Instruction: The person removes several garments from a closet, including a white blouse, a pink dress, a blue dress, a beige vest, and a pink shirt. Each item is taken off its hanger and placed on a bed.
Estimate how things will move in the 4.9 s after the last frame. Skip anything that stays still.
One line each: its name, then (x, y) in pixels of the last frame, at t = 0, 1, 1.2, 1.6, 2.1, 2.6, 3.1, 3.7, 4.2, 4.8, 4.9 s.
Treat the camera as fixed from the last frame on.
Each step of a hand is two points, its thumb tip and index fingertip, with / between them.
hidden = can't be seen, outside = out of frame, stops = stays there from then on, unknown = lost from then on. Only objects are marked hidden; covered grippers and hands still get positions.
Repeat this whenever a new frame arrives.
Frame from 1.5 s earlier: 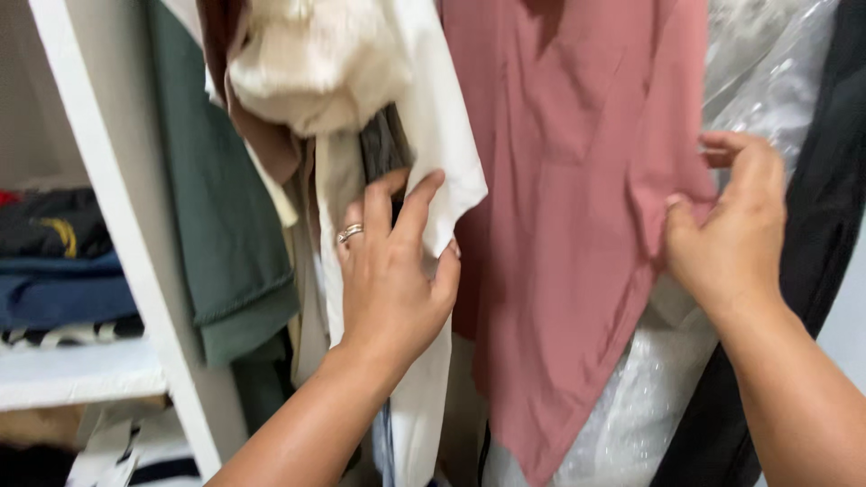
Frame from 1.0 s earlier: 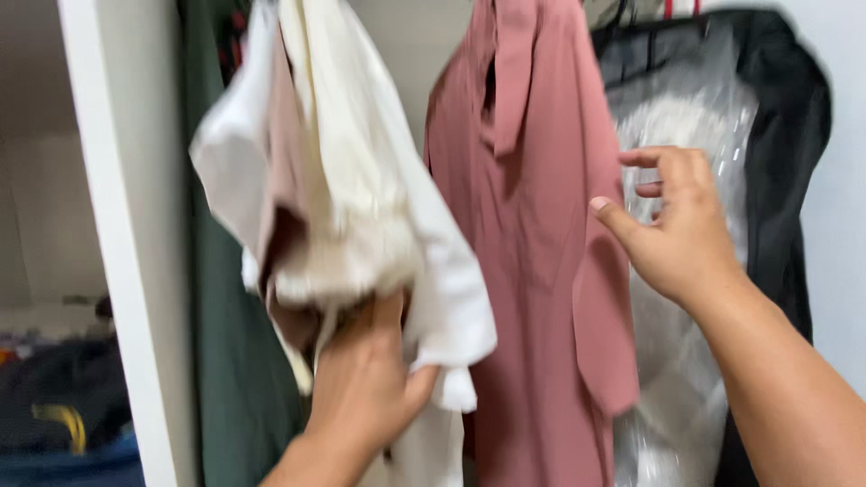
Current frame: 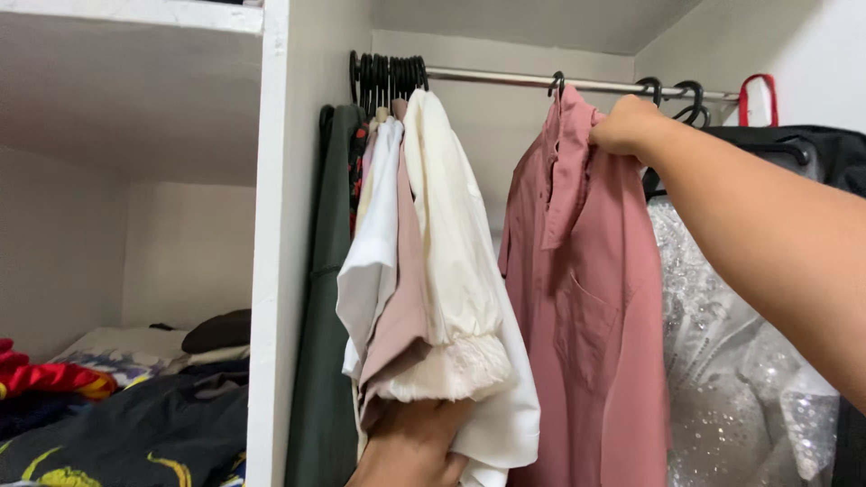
pink collared shirt on black hanger: (589, 298) (575, 295) (575, 330) (591, 446) outside outside outside hidden hidden hidden hidden
left hand: (481, 442)/(500, 374) (656, 470)/(631, 347) outside/(623, 385) outside outside outside unknown
right hand: (590, 134)/(616, 139) (621, 132)/(621, 140) (638, 162)/(636, 170) (676, 253)/(667, 251) (788, 411)/(765, 397) outside unknown

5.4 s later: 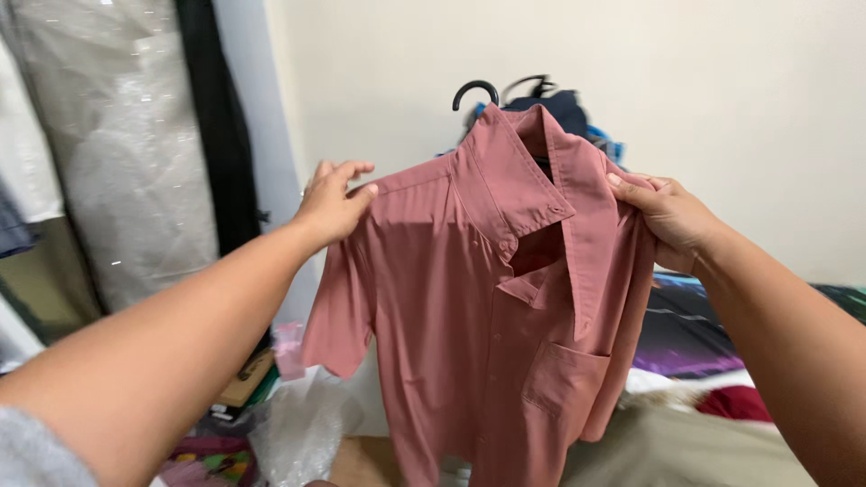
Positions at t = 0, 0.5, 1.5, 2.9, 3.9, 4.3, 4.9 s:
pink collared shirt on black hanger: (487, 311) (614, 369) outside outside outside outside outside
left hand: (372, 187)/(369, 171) (523, 215)/(514, 216) outside outside outside outside outside
right hand: (611, 177)/(587, 179) outside/(820, 271) outside outside outside outside outside

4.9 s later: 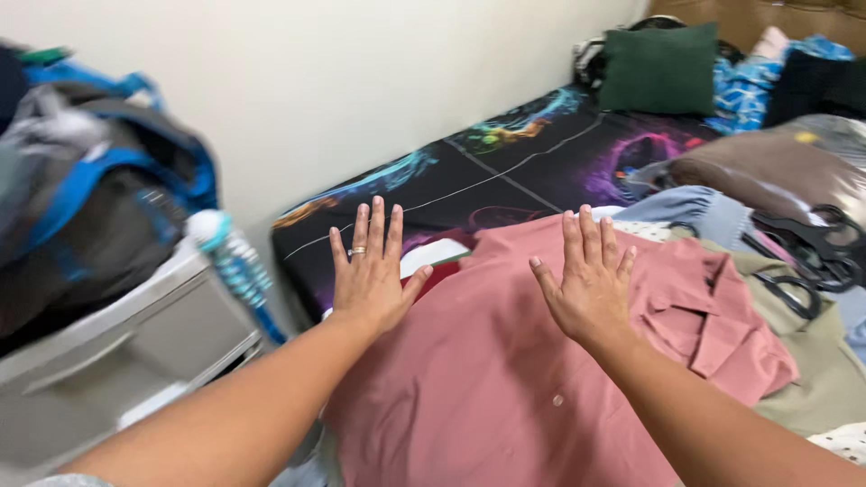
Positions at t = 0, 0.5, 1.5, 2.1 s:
left hand: (430, 269)/(395, 205) (281, 384)/(193, 309) outside unknown
right hand: (533, 265)/(570, 215) (392, 359)/(423, 280) outside outside

